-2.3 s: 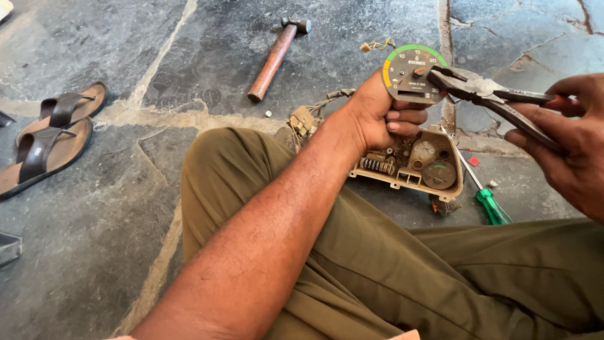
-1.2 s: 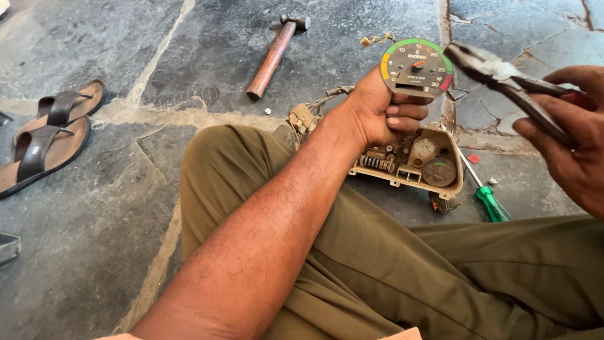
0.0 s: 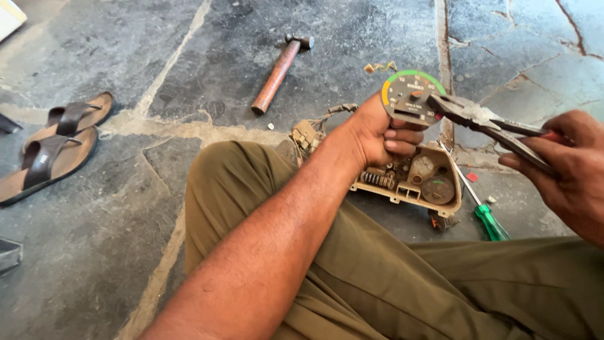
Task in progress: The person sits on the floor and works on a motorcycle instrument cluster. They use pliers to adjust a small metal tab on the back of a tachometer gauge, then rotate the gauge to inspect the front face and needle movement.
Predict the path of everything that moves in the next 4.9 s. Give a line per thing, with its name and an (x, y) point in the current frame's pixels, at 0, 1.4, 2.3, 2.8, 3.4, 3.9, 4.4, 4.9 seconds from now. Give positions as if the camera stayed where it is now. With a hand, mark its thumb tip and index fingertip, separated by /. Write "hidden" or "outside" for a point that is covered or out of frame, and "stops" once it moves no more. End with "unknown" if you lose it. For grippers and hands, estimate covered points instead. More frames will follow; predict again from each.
left hand: (421, 85)/(429, 108) (416, 84)/(418, 106) (414, 88)/(422, 112) (417, 89)/(419, 109) (413, 90)/(425, 113) (413, 85)/(412, 110) (415, 83)/(421, 102) (365, 51)/(431, 97)
right hand: (505, 162)/(514, 145) (516, 153)/(523, 126) (499, 164)/(512, 144) (495, 167)/(516, 166) (501, 159)/(509, 131) (507, 159)/(516, 131) (508, 158)/(520, 146) (510, 158)/(522, 146)

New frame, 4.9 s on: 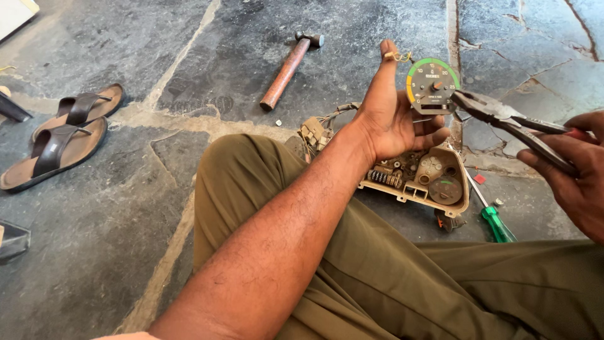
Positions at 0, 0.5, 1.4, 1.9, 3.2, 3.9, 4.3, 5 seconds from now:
round tachometer gauge: (433, 86) (442, 84) (436, 96) (440, 100) (450, 100) (432, 100) (438, 97) (443, 99)
metal combination pliers: (510, 119) (510, 118) (502, 123) (492, 133) (470, 152) (477, 143) (477, 136) (476, 145)
left hand: (380, 47)/(446, 94) (419, 82)/(444, 91) (424, 56)/(451, 86) (442, 65)/(464, 88) (457, 76)/(469, 88) (439, 62)/(450, 91) (441, 63)/(457, 80) (447, 68)/(454, 86)
right hand: (524, 158)/(537, 147) (524, 157)/(537, 145) (515, 162)/(530, 153) (514, 167)/(530, 142) (510, 171)/(500, 217) (496, 178)/(501, 154) (497, 170)/(494, 137) (490, 179)/(504, 175)

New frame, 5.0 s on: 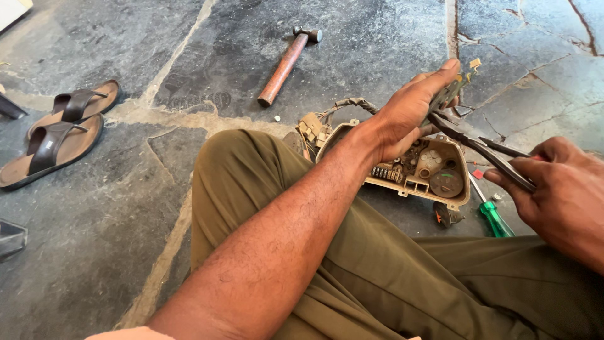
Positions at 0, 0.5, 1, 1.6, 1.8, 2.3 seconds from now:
metal combination pliers: (477, 143) (475, 160) (484, 132) (483, 132) (481, 133) (477, 139)
left hand: (449, 65)/(456, 84) (454, 69)/(455, 93) (434, 56)/(444, 74) (443, 59)/(444, 75) (444, 59)/(445, 74) (449, 60)/(441, 67)
right hand: (491, 177)/(505, 172) (494, 172)/(481, 199) (505, 168)/(506, 142) (507, 169)/(505, 135) (502, 169)/(500, 132) (496, 173)/(506, 149)

